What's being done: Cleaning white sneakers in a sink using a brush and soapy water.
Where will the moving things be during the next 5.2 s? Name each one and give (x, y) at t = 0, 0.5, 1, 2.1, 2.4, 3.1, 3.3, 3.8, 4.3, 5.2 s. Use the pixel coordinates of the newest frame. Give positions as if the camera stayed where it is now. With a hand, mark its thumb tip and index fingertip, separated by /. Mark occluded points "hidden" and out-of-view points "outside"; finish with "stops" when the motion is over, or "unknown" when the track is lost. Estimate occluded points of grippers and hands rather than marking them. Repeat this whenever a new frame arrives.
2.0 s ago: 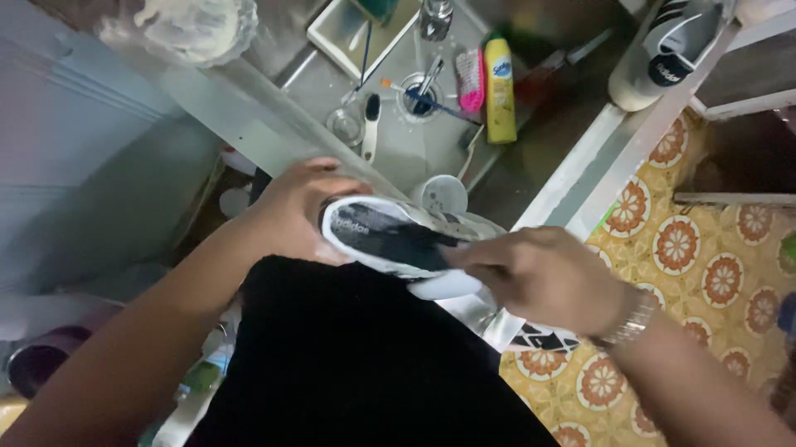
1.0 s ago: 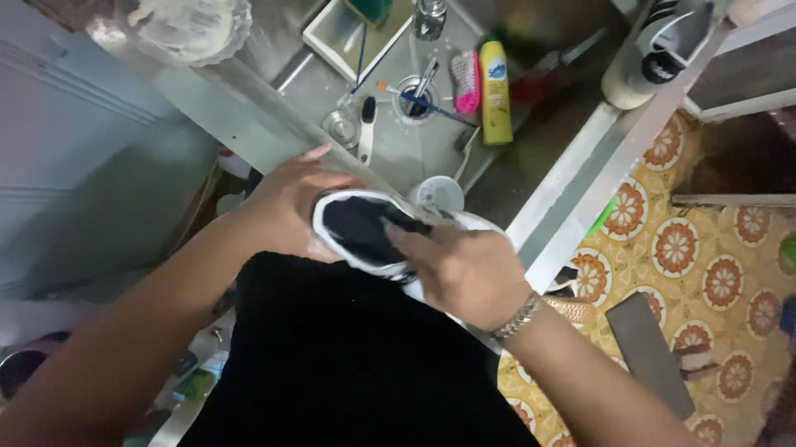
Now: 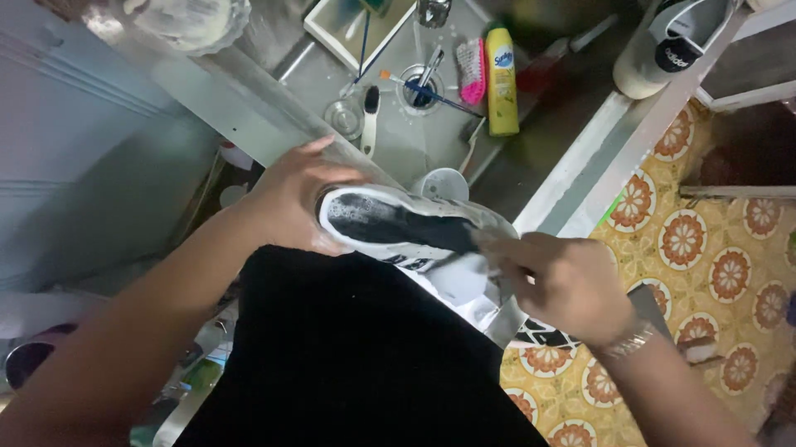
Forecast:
white sneaker with black stripes: (410, 233) (413, 233) (411, 225) (420, 198) (406, 193) (405, 197) (409, 189) (410, 177) (403, 197) (404, 193)
black scrubbing brush: (448, 233) (450, 246) (465, 243) (525, 208) (480, 221) (470, 218) (428, 245) (437, 231) (470, 208) (460, 213)
left hand: (344, 251)/(369, 182) (346, 245)/(372, 180) (350, 243)/(373, 175) (424, 259)/(374, 239) (409, 224)/(414, 212) (396, 228)/(407, 218) (394, 227)/(405, 220) (397, 224)/(407, 217) (395, 230)/(410, 220) (393, 234)/(407, 221)
right hand: (500, 271)/(473, 246) (480, 263)/(471, 251) (500, 258)/(485, 242) (499, 253)/(516, 222) (469, 263)/(478, 219) (469, 250)/(467, 229) (443, 279)/(439, 257) (448, 270)/(448, 242) (474, 243)/(475, 218) (468, 246)/(465, 225)

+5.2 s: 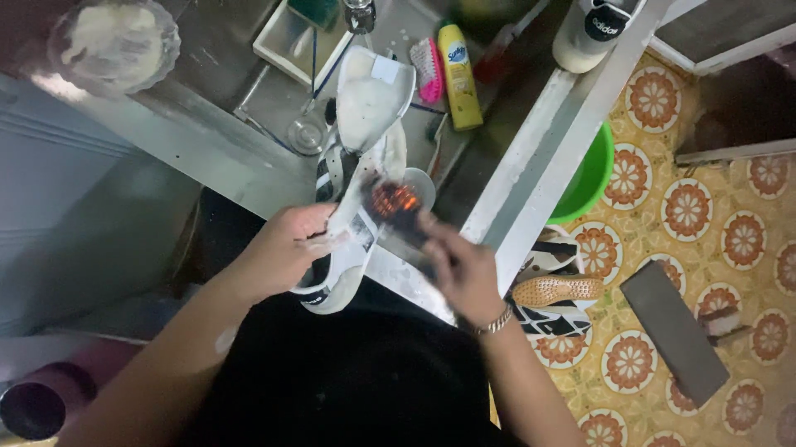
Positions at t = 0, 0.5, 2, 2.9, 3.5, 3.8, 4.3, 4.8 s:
white sneaker with black stripes: (354, 199) (362, 188) (300, 205) hidden (294, 143) (291, 141) (312, 157) (319, 147)
black scrubbing brush: (402, 214) (353, 249) (452, 145) hidden (393, 107) stops
yellow and green sponge: (313, 10) (313, 10) (313, 10) hidden hidden (447, 75) (435, 115) (421, 160)
left hand: (348, 241)/(362, 226) (344, 243)/(357, 226) (275, 235)/(286, 221) unknown
right hand: (429, 243)/(423, 222) (385, 282)/(376, 259) (454, 185)/(460, 152) (323, 34)/(326, 11) (431, 33)/(409, 43) (435, 72)/(436, 89) (401, 199)/(404, 196) (421, 181)/(423, 167)

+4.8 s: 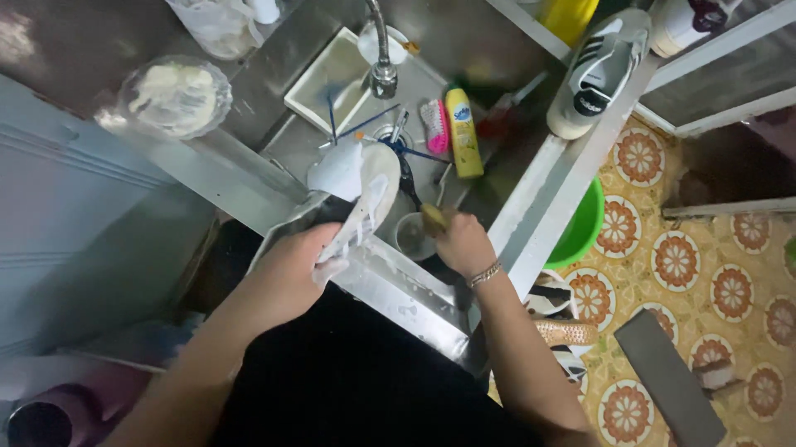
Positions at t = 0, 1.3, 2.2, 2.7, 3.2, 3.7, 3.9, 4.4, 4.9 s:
white sneaker with black stripes: (348, 211) (395, 271) (402, 257) (402, 260) (405, 264) (409, 252) (408, 250) (409, 259) (410, 261)
yellow and green sponge: (433, 219) (447, 243) (443, 281) (451, 276) (464, 272) (448, 286) (445, 292) (464, 280) (468, 279)
left hand: (341, 277)/(351, 232) (409, 265)/(416, 218) (409, 285)/(416, 247) (408, 288)/(417, 251) (410, 288)/(426, 257) (407, 292)/(426, 262) (408, 289)/(418, 254) stops
right hand: (432, 236)/(433, 223) (438, 250)/(440, 230) (440, 270)/(435, 260) (435, 278)/(428, 265) (438, 279)/(431, 268) (437, 281)/(427, 272) (435, 280)/(426, 270) (442, 276)/(433, 269) (444, 279)/(436, 269)

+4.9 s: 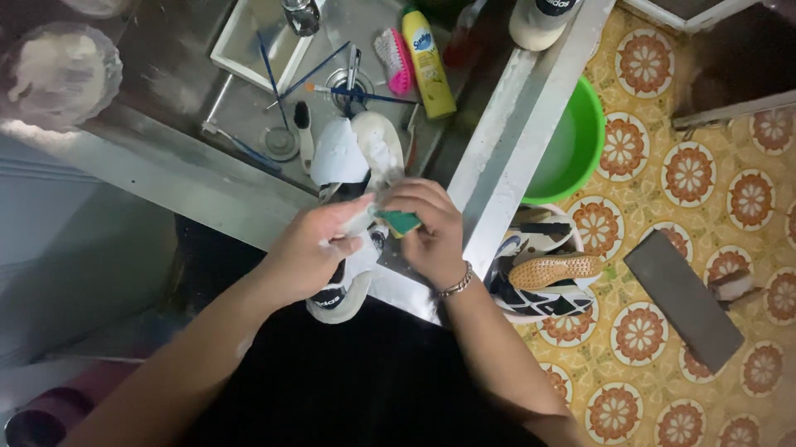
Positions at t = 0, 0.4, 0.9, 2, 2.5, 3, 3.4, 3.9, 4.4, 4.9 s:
white sneaker with black stripes: (357, 211) (354, 199) (354, 206) (354, 224) (347, 220) (355, 214) (351, 217) (343, 225) (331, 240) (319, 231)
yellow and green sponge: (398, 222) (372, 249) (381, 231) (434, 188) (442, 213) (377, 286) (468, 206) (408, 180) (392, 264) (479, 198)
left hand: (361, 242)/(372, 198) (358, 239)/(373, 194) (362, 243)/(377, 200) (350, 243)/(367, 198) (339, 237)/(357, 179) (339, 270)/(353, 177) (320, 299)/(338, 218) (323, 288)/(350, 250) (272, 185)/(361, 207) (396, 266)/(400, 239)
right hand: (390, 226)/(378, 216) (379, 227)/(373, 218) (382, 226)/(375, 215) (433, 187)/(430, 178) (444, 210)/(438, 195) (378, 297)/(355, 259) (432, 208)/(455, 177) (372, 183)/(399, 172) (363, 271)/(366, 261) (472, 216)/(503, 174)

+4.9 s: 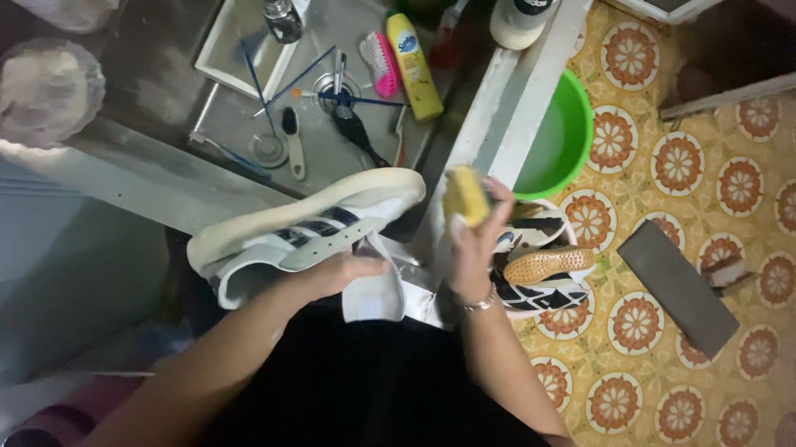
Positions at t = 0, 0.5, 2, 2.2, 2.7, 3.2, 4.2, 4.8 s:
white sneaker with black stripes: (308, 236) (323, 226) (329, 226) (329, 225) (327, 219) (316, 211) (333, 225) (337, 225)
yellow and green sponge: (465, 196) (423, 184) (352, 233) (334, 244) (396, 195) (389, 196) (433, 172) (403, 186)
left hand: (387, 268)/(390, 241) (398, 261)/(386, 214) (388, 273)/(389, 239) (389, 270)/(387, 235) (400, 277)/(395, 227) (394, 282)/(394, 233) (311, 195)/(366, 207) (281, 183)/(385, 201)
right hand: (459, 215)/(488, 172) (428, 207)/(413, 190) (373, 256)/(350, 245) (376, 249)/(356, 232) (396, 240)/(379, 217) (422, 210)/(408, 196) (434, 202)/(419, 183) (418, 201)/(404, 184)

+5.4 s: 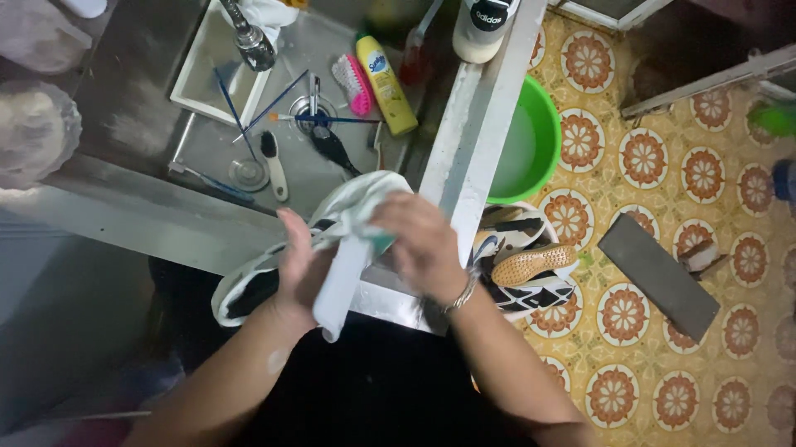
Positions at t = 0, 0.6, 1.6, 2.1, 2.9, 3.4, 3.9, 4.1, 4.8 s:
white sneaker with black stripes: (323, 248) (320, 249) (309, 251) (302, 247) (307, 249) (307, 250) (298, 248) (301, 245) (322, 246)
yellow and green sponge: (376, 233) (365, 234) (388, 214) (334, 249) (382, 201) (345, 257) (374, 220) (385, 214) (396, 189)
left hand: (285, 215)/(384, 222) (262, 204)/(367, 218) (228, 217)/(337, 220) (220, 191)/(346, 197) (232, 193)/(312, 200) (233, 194)/(314, 203) (237, 198)/(316, 207) (237, 199)/(316, 210) (257, 193)/(360, 214)
right hand: (409, 225)/(388, 211) (403, 219)/(387, 208) (396, 239)/(376, 229) (375, 240)/(360, 226) (396, 225)/(373, 218) (374, 265)/(358, 261) (398, 233)/(378, 229) (396, 238)/(374, 239) (408, 215)/(384, 209)

